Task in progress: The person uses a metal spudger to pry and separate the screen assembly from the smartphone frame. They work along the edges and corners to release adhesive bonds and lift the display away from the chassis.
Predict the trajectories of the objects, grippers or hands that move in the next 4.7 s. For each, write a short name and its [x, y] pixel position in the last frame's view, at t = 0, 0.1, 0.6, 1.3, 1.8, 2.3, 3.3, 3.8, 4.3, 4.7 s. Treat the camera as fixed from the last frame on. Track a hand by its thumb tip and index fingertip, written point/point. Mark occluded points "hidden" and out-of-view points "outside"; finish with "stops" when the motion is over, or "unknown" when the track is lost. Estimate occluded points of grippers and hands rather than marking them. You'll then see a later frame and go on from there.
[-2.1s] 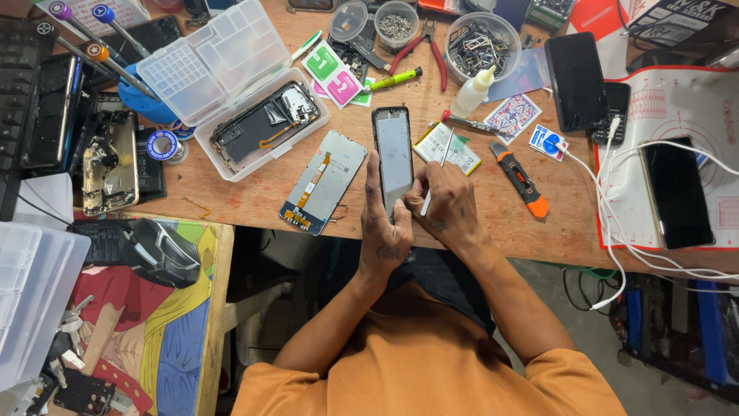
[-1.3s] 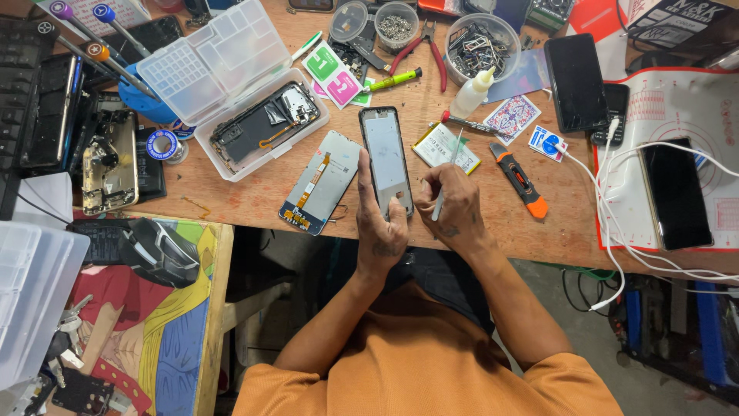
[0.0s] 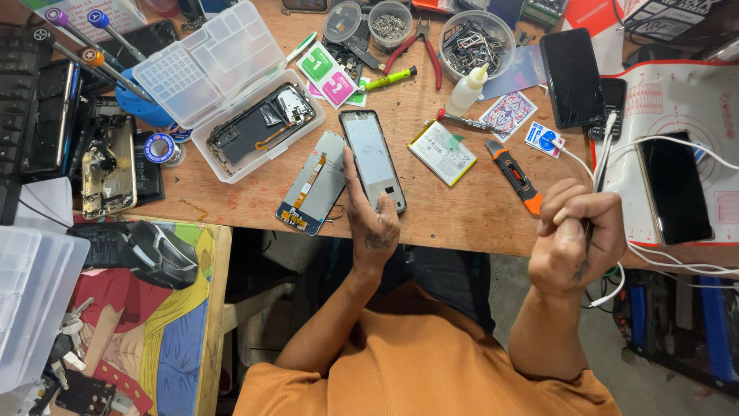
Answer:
thin metal spudger: [599, 185] [560, 203] [463, 192] [420, 198] [412, 202] [412, 191] [412, 192] [411, 186] [427, 164] [424, 153]
left hand: [380, 199]/[344, 148] [380, 200]/[344, 150] [380, 200]/[347, 151] [380, 201]/[347, 151] [378, 198]/[347, 150] [380, 201]/[348, 150] [381, 201]/[349, 152] [380, 201]/[346, 152] [386, 208]/[350, 161] [388, 212]/[363, 163]
right hand: [562, 220]/[558, 218] [544, 211]/[535, 218] [452, 180]/[441, 150] [407, 192]/[410, 188] [399, 192]/[402, 185] [404, 182]/[404, 176] [405, 181]/[406, 177] [402, 177]/[403, 172] [410, 162]/[409, 155] [406, 156]/[410, 153]

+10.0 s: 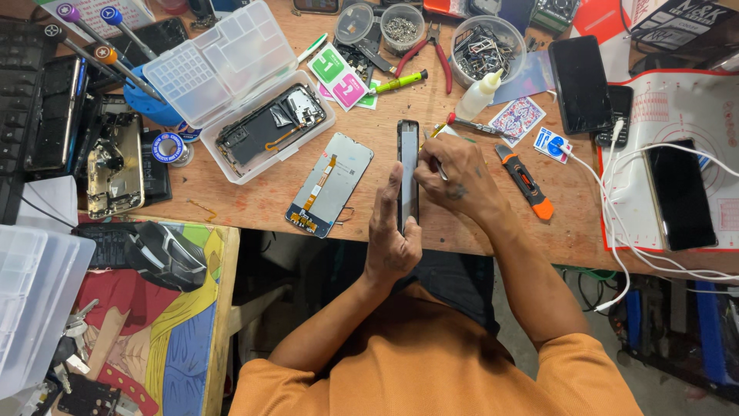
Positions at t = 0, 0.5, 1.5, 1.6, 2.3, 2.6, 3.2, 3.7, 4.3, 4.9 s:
left hand: [405, 223]/[396, 165] [401, 221]/[383, 166] [402, 220]/[381, 165] [404, 219]/[383, 165] [407, 220]/[388, 161] [403, 219]/[382, 163] [400, 218]/[376, 162] [402, 215]/[375, 161] [404, 220]/[382, 165] [406, 220]/[386, 163]
right hand: [419, 166]/[430, 163] [421, 163]/[426, 160] [416, 159]/[420, 157] [415, 162]/[418, 157] [416, 161]/[425, 160] [415, 159]/[423, 156] [418, 160]/[425, 156] [422, 170]/[432, 167] [414, 155]/[419, 152] [418, 161]/[429, 157]

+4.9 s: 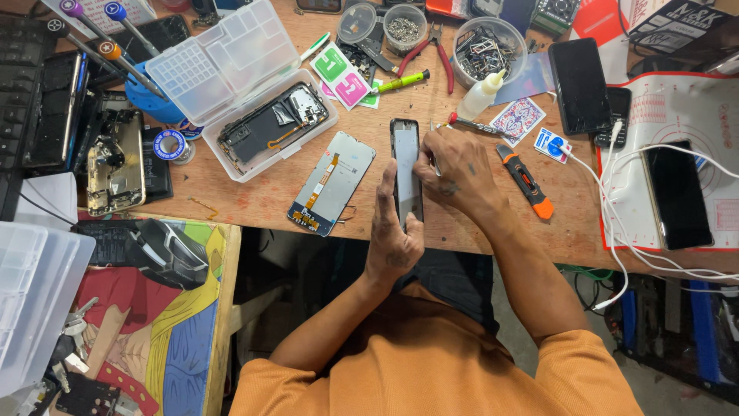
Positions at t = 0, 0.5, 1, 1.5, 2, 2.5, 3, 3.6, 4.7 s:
smartphone frame with grey inner plate: [406, 174] [403, 174] [401, 173] [405, 174] [408, 176] [406, 175] [402, 174] [405, 193] [417, 203]
thin metal spudger: [433, 158] [434, 153] [439, 154] [444, 153] [438, 151] [436, 147] [442, 147] [447, 165] [451, 175]
left hand: [409, 220]/[390, 163] [406, 221]/[385, 164] [405, 219]/[382, 162] [406, 220]/[386, 164] [407, 222]/[392, 167] [406, 222]/[391, 166] [405, 219]/[385, 164] [405, 186]/[411, 169] [421, 200]/[423, 191]
right hand: [420, 162]/[432, 157] [424, 162]/[429, 160] [424, 173]/[435, 169] [426, 156]/[428, 150] [423, 152]/[430, 151] [422, 154]/[431, 153] [423, 147]/[429, 147] [420, 162]/[419, 163] [426, 159]/[422, 171]

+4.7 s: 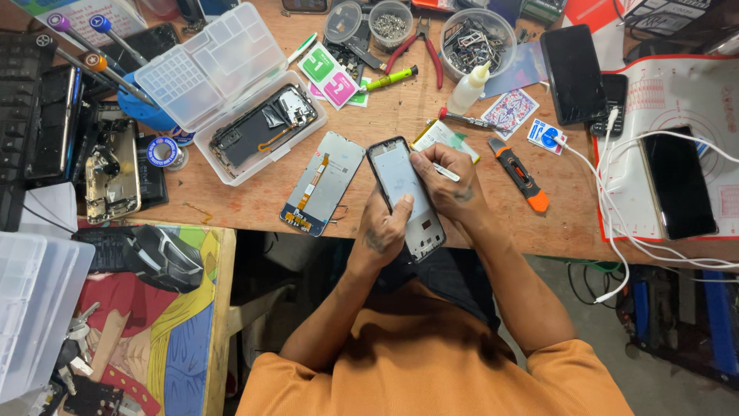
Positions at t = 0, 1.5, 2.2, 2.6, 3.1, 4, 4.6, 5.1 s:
smartphone frame with grey inner plate: [405, 198] [392, 203] [389, 204] [390, 206] stops
thin metal spudger: [439, 169] [431, 217] [425, 209] [424, 205] [425, 201] [424, 211] [421, 202] [422, 204]
left hand: [408, 195]/[411, 186] [389, 199]/[361, 164] [390, 197]/[363, 157] [391, 195]/[363, 152] [388, 205]/[354, 163] [387, 201]/[349, 158] [386, 203]/[352, 159] [385, 207]/[351, 164]
right hand: [412, 154]/[411, 166] [426, 208]/[427, 203] [415, 198]/[420, 195] [413, 191]/[417, 191] [414, 187]/[419, 188] [413, 199]/[419, 198] [408, 186]/[412, 185] [410, 189]/[414, 190]

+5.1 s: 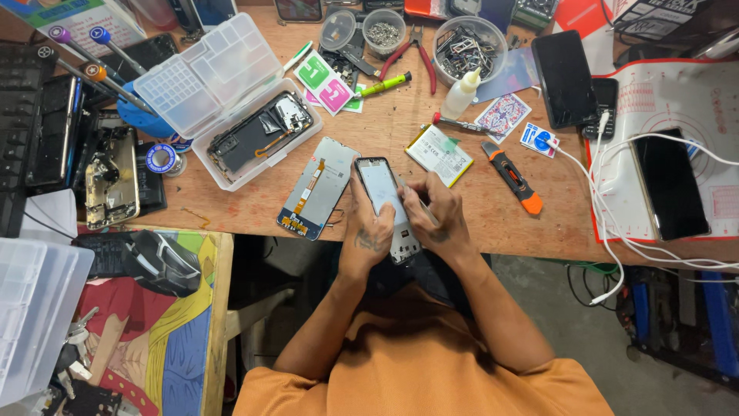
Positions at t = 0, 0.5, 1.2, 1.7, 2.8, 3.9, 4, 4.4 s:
smartphone frame with grey inner plate: [386, 209] [385, 210] [393, 229] [395, 229] [394, 226] [392, 229] stops
thin metal spudger: [420, 203] [434, 177] [421, 180] [418, 181] [428, 183] [428, 182] [423, 184] [412, 197]
left hand: [383, 207]/[350, 164] [382, 206]/[349, 162] [388, 227]/[361, 178] [391, 230]/[366, 177] [388, 223]/[370, 182] [390, 222]/[381, 184] stops
right hand: [408, 189]/[412, 190] [422, 172]/[416, 160] [403, 175]/[403, 169] [407, 175]/[414, 177] [411, 179]/[414, 175] [412, 178]/[415, 172] [411, 180]/[415, 175] [412, 186]/[421, 185]

